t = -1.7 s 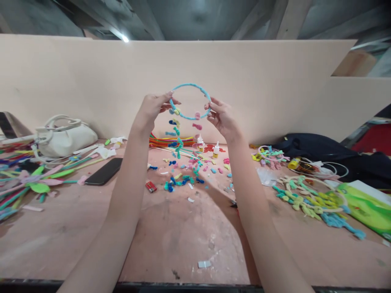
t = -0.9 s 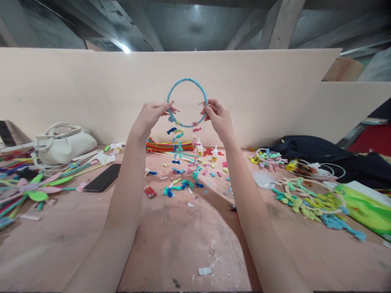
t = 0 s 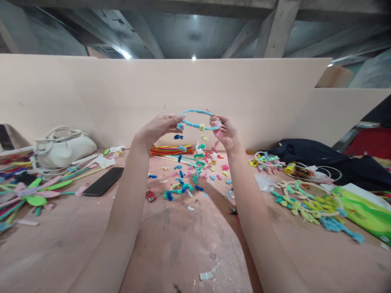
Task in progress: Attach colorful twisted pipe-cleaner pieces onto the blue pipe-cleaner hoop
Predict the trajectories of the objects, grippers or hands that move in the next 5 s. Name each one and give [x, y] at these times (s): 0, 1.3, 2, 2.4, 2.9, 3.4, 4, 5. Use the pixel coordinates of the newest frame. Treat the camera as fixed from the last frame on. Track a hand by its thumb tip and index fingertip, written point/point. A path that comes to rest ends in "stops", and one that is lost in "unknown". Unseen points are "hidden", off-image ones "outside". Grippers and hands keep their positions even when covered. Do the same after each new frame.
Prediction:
blue pipe-cleaner hoop with dangling pieces: [200, 120] [206, 118] [209, 117] [207, 113] [204, 146] [204, 200] [200, 208] [197, 217]
left hand: [187, 117]/[185, 125] [198, 140]/[200, 140] [198, 149]/[196, 147] [197, 149]/[199, 146] [189, 169]/[187, 170] [191, 219]/[184, 225] [189, 230]/[186, 226] [194, 242]/[193, 235]
right hand: [213, 108]/[207, 112] [217, 108]/[216, 94] [222, 102]/[223, 96] [221, 101]/[225, 90] [215, 132]/[217, 123] [199, 216]/[197, 201] [204, 228]/[194, 221] [196, 231]/[198, 237]

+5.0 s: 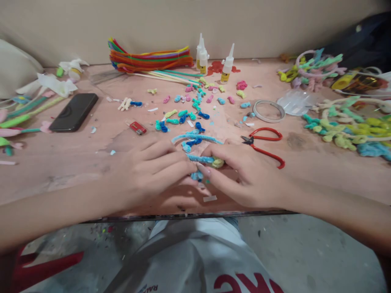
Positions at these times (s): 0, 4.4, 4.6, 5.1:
blue pipe-cleaner hoop with dangling pieces: [199, 151] [208, 148] [213, 136] [209, 147]
left hand: [195, 180]/[194, 171] [190, 166]/[198, 159] [190, 154]/[200, 144] [199, 156]/[204, 138]
right hand: [198, 168]/[201, 172] [209, 169]/[200, 161] [215, 156]/[202, 152] [211, 151]/[216, 158]

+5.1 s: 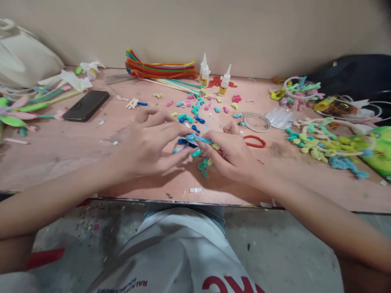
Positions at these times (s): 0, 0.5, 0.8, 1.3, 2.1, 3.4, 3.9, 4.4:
blue pipe-cleaner hoop with dangling pieces: [199, 142] [198, 124] [191, 105] [177, 44] [178, 44] [211, 151] [175, 164] [171, 172]
left hand: [189, 149]/[195, 135] [190, 131]/[194, 123] [179, 109]/[184, 103] [170, 51]/[174, 45] [115, 18]/[141, 21] [187, 102]/[191, 96] [186, 127]/[167, 141] [181, 134]/[174, 149]
right hand: [199, 145]/[204, 153] [210, 132]/[208, 143] [204, 113]/[198, 126] [189, 42]/[189, 62] [199, 58]/[199, 53] [187, 102]/[190, 137] [179, 122]/[187, 151] [174, 147]/[185, 167]

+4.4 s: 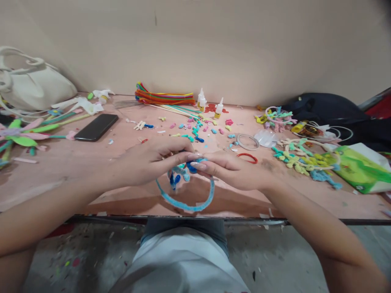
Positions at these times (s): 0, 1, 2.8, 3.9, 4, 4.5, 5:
blue pipe-cleaner hoop with dangling pieces: [186, 186] [180, 170] [188, 151] outside outside outside [196, 165]
left hand: [194, 154]/[186, 166] [190, 142]/[174, 155] unknown
right hand: [191, 165]/[197, 181] [193, 145]/[197, 163] [199, 126]/[203, 145] outside outside [242, 7]/outside [211, 150]/[224, 161]

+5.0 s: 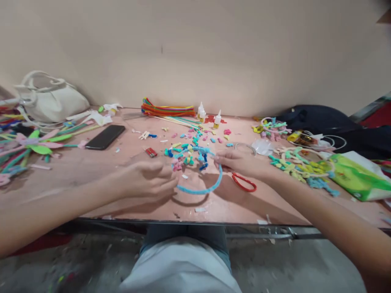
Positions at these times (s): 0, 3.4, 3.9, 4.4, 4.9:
blue pipe-cleaner hoop with dangling pieces: [195, 171] [213, 170] [222, 199] stops
left hand: [176, 175]/[179, 169] [182, 136]/[181, 138] [169, 133]/[167, 130] [178, 135]/[172, 135] [181, 129]/[176, 129]
right hand: [209, 157]/[221, 168] [225, 142]/[225, 145] [230, 165]/[228, 174] [218, 137]/[217, 141] [218, 133]/[218, 138]

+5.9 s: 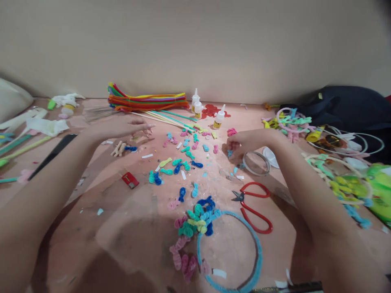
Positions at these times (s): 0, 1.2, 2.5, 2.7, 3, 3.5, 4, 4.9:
light blue twisted pipe-cleaner piece: [230, 153] [225, 157] [211, 125] [209, 116] [208, 116] [211, 127] [208, 129] [224, 118]
left hand: [154, 127]/[147, 132] [149, 117]/[142, 117] [210, 128]/[203, 133] [212, 110]/[202, 129] [205, 100]/[198, 126] [203, 125]/[200, 127] [212, 138]/[209, 131] [199, 139]/[192, 139]
right hand: [231, 159]/[234, 153] [226, 162]/[226, 148] [210, 124]/[214, 125] [211, 110]/[214, 126] [210, 115]/[212, 129] [208, 111]/[217, 134] [207, 121]/[215, 136] [224, 112]/[233, 128]

